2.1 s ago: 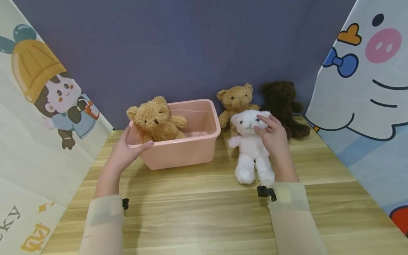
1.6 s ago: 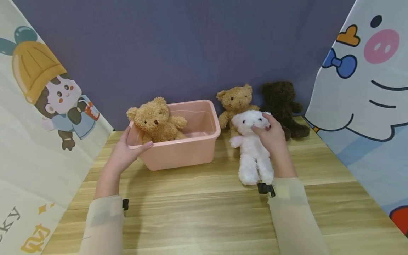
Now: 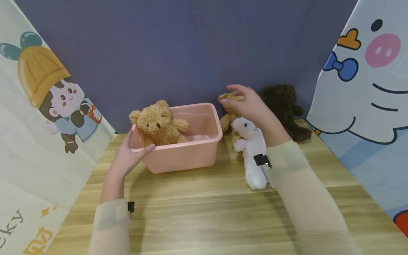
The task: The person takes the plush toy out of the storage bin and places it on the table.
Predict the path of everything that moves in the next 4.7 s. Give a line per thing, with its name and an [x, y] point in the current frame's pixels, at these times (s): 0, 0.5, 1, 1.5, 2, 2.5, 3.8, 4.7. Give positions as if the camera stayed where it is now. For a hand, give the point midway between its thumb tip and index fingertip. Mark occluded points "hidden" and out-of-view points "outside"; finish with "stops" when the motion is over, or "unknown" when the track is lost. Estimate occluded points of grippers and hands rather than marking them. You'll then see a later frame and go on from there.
fluffy golden teddy bear: [162, 129] [162, 129] [162, 129] [162, 129] [160, 131] [159, 132] [158, 123] [174, 104]
right hand: [226, 92] [184, 93] [155, 103] [147, 106] [147, 120] [145, 127] [144, 108] [186, 92]

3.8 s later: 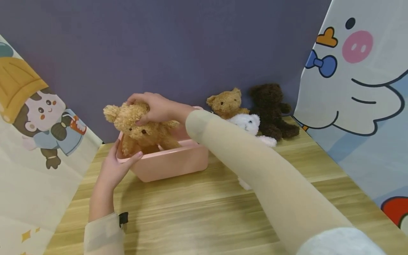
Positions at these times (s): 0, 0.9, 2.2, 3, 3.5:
fluffy golden teddy bear: [144, 130] [158, 109] [310, 104] [315, 139] [306, 141]
right hand: [129, 115] [170, 96] [356, 93] [327, 116] [315, 122]

